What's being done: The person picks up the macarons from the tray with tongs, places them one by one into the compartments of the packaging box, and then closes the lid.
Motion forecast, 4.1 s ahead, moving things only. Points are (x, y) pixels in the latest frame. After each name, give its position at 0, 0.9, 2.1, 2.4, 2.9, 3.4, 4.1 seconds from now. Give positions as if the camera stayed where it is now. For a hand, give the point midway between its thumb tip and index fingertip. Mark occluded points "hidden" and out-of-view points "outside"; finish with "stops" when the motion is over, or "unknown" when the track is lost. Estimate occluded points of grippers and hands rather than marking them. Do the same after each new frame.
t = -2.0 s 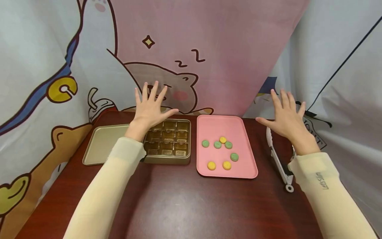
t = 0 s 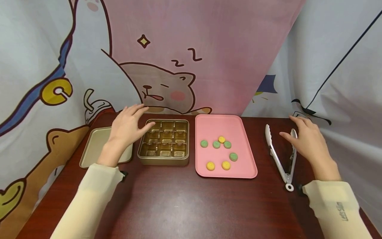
left hand: (155, 116) (150, 131) (149, 142) (149, 145) stops
right hand: (291, 124) (297, 134) (298, 148) (300, 152) (292, 161) (290, 162) (295, 162)

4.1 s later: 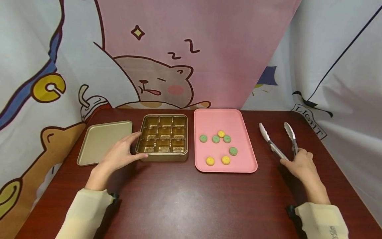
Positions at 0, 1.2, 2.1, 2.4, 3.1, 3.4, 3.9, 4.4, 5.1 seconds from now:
white-tipped metal tongs: (285, 148) (262, 144) (252, 147) (251, 147) (252, 146) (252, 146) (249, 145) (245, 145) (236, 145)
green macaron: (227, 139) (227, 139) (227, 139) (228, 137) (229, 136) (229, 135) (225, 135) (221, 136) (212, 136)
right hand: (296, 157) (275, 152) (266, 155) (266, 154) (267, 153) (266, 153) (264, 152) (260, 152) (252, 152)

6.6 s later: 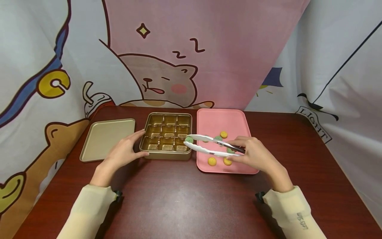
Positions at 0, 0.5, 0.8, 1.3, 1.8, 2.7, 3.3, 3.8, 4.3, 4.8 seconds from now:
white-tipped metal tongs: (215, 146) (212, 147) (211, 147) (210, 147) (211, 147) (219, 146) (226, 144) (229, 143) (233, 144) (235, 145)
green macaron: (189, 139) (186, 141) (185, 142) (182, 148) stops
right hand: (232, 153) (228, 152) (227, 153) (226, 153) (227, 152) (235, 151) (241, 150) (246, 151) (250, 152) (251, 152)

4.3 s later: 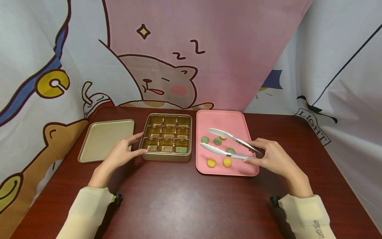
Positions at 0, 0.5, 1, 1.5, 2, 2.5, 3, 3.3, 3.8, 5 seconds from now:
white-tipped metal tongs: (232, 145) (234, 146) (237, 147) (239, 148) (239, 148) (240, 149) (240, 149) (240, 149) (240, 149) (243, 151)
right hand: (249, 154) (251, 154) (253, 155) (254, 155) (255, 155) (255, 155) (255, 156) (256, 155) (256, 156) (259, 158)

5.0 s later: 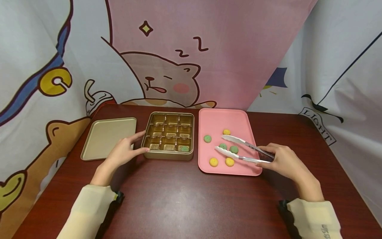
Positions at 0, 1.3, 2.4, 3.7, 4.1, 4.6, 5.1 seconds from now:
white-tipped metal tongs: (246, 151) (248, 153) (240, 150) (223, 141) (220, 140) (217, 138) (214, 137)
green macaron: (223, 147) (222, 144) (212, 141) (196, 134) (193, 133) (191, 132) (188, 131)
right hand: (262, 157) (264, 159) (256, 155) (239, 146) (235, 144) (232, 142) (231, 141)

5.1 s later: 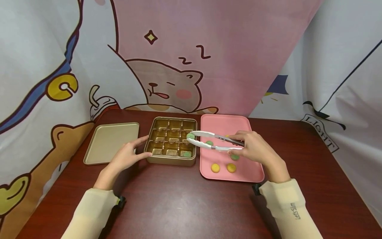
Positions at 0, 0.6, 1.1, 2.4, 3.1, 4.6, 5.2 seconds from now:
white-tipped metal tongs: (216, 142) (218, 140) (226, 141) (234, 150) (234, 150) (230, 141) (227, 136)
green macaron: (209, 143) (209, 143) (209, 143) (209, 143) (209, 144) (206, 135) (203, 129)
right hand: (232, 146) (234, 146) (243, 147) (250, 155) (250, 155) (247, 146) (243, 141)

